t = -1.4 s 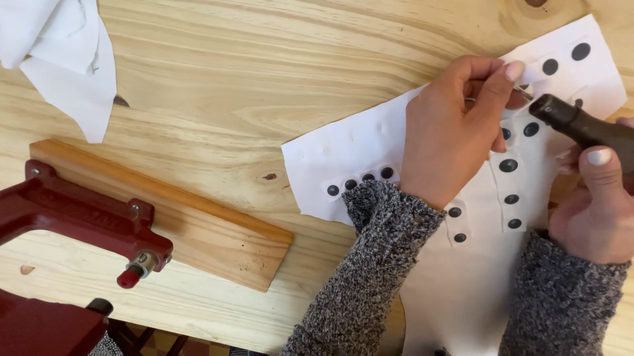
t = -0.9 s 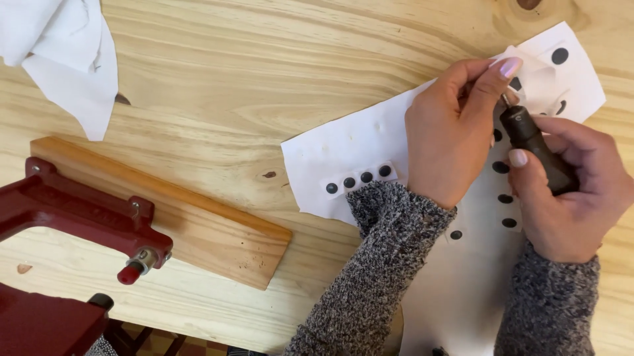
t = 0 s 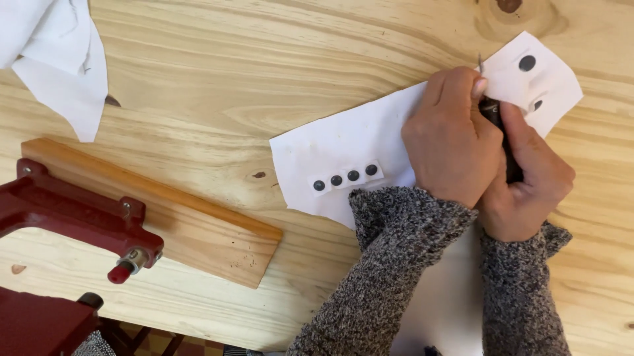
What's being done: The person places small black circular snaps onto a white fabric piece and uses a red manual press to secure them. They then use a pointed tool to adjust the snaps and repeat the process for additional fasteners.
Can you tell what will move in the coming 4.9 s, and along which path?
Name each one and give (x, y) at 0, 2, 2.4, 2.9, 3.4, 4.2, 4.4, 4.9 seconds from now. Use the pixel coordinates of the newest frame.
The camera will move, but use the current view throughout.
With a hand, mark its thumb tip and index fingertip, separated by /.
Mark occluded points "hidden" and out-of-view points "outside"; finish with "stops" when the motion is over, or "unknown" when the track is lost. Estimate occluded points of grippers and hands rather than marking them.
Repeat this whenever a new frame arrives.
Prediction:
white fabric piece with snaps and patterned reverse: (458, 247) (450, 193) (455, 185) (462, 178) (460, 179) (459, 182) (462, 173) (462, 176)
awl with dark handle: (498, 127) outside outside stops
left hand: (465, 95)/(477, 82) (429, 118)/(416, 111) (429, 100)/(416, 96) (449, 85)/(428, 92) (443, 80)/(426, 94) (453, 96)/(434, 90) (451, 93)/(436, 93) (455, 96)/(437, 102)
right hand: (490, 143)/(504, 107) (603, 77)/(630, 43) (575, 68)/(586, 41) outside outside outside outside outside

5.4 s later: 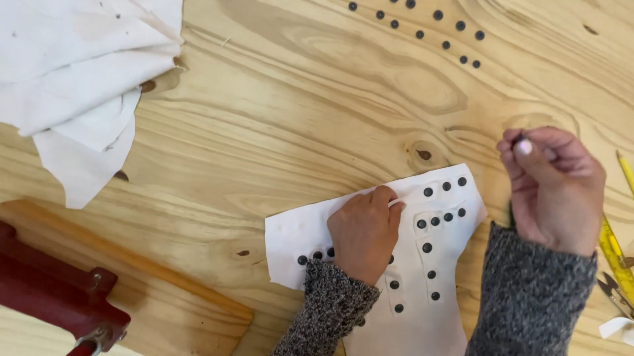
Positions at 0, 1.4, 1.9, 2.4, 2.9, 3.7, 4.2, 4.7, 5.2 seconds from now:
white fabric piece with snaps and patterned reverse: (408, 272) (400, 267) (400, 264) (401, 266) (400, 265) (400, 267) (402, 271) (401, 285) (403, 287)
small black snap cap: (518, 141) (408, 209) (409, 208) (409, 206) (410, 206) (411, 207) (410, 202) stops
left hand: (400, 204)/(391, 205) (394, 209)/(403, 201) (396, 210)/(406, 198) (397, 210)/(407, 198) (395, 212)/(407, 200) (391, 213)/(405, 211) (398, 210)/(393, 229) (399, 215)/(399, 231) (397, 215)/(398, 229)
right hand: (517, 145)/(526, 135) (419, 204)/(416, 209) (416, 199)/(417, 207) (421, 200)/(419, 204) (417, 199)/(421, 201) (417, 203)/(420, 205) (428, 203)/(418, 196) (426, 205)/(422, 202) (426, 201)/(416, 205)

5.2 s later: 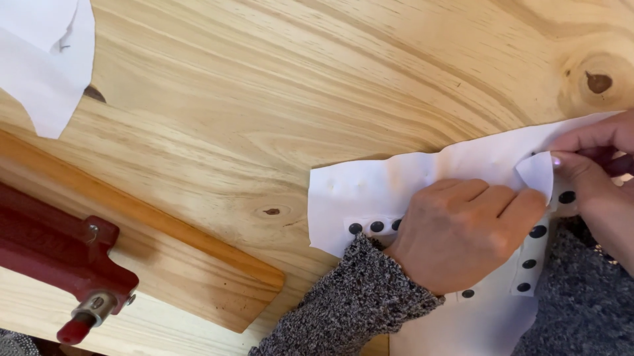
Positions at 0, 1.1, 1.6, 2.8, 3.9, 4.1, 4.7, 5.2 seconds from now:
white fabric piece with snaps and patterned reverse: (493, 277) (494, 231) (466, 193) (507, 315) (517, 299) (524, 298) (519, 297) (525, 316)
left hand: (522, 185)/(520, 208) (529, 208)/(494, 221) (570, 276)/(542, 253) (569, 274)/(574, 252) (464, 218)/(485, 208) (540, 257)/(501, 181) (544, 261)/(527, 212) (572, 273)/(575, 248)
right hand: (552, 154)/(534, 158) (552, 141)/(537, 126) (549, 155)/(543, 152) (566, 260)/(594, 267) (626, 276)/outside outside outside outside

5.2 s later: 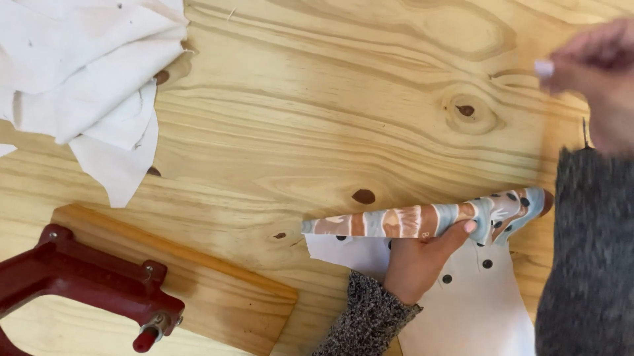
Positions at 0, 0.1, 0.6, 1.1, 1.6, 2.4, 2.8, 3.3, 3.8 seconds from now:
white fabric piece with snaps and patterned reverse: (461, 262) (460, 261) (465, 260) (461, 261) (460, 265) outside outside outside outside
left hand: (475, 220)/(477, 206) (474, 218)/(477, 205) (472, 218)/(474, 205) (472, 220)/(475, 206) (472, 218)/(475, 206) (553, 338)/(535, 288) outside outside outside
right hand: (531, 70)/(556, 63) (523, 159)/(547, 145) (486, 222)/(490, 213) (481, 217)/(496, 205) (482, 221)/(486, 202) (550, 330)/(543, 324) outside outside outside

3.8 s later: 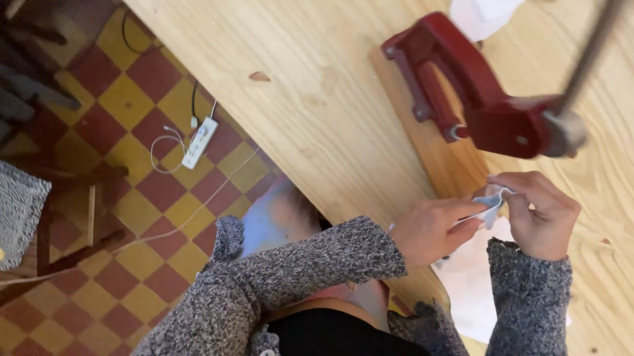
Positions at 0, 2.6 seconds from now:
white fabric piece with snaps and patterned reverse: (475, 262) (451, 212)
left hand: (477, 225)/(491, 205) (467, 138)/(474, 133)
right hand: (511, 187)/(494, 181) (490, 122)/(497, 86)

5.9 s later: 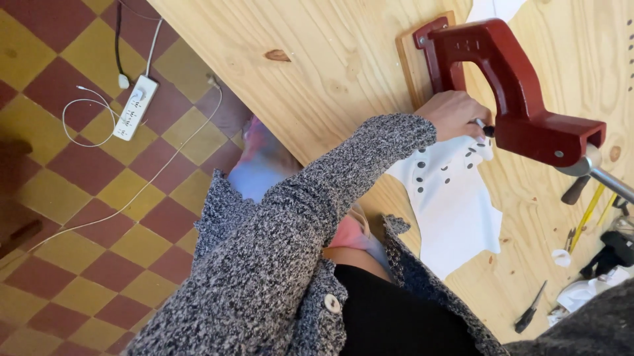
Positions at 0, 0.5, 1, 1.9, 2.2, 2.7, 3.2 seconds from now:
red manual snap press with metal lever: hidden hidden (498, 103) (477, 98) (479, 99) stops
left hand: (489, 146)/(475, 131) (479, 143)/(471, 127) (511, 122)/(524, 96) (482, 88)/(487, 89) (491, 89)/(492, 90) (472, 105)/(483, 95) (481, 104)/(493, 96)

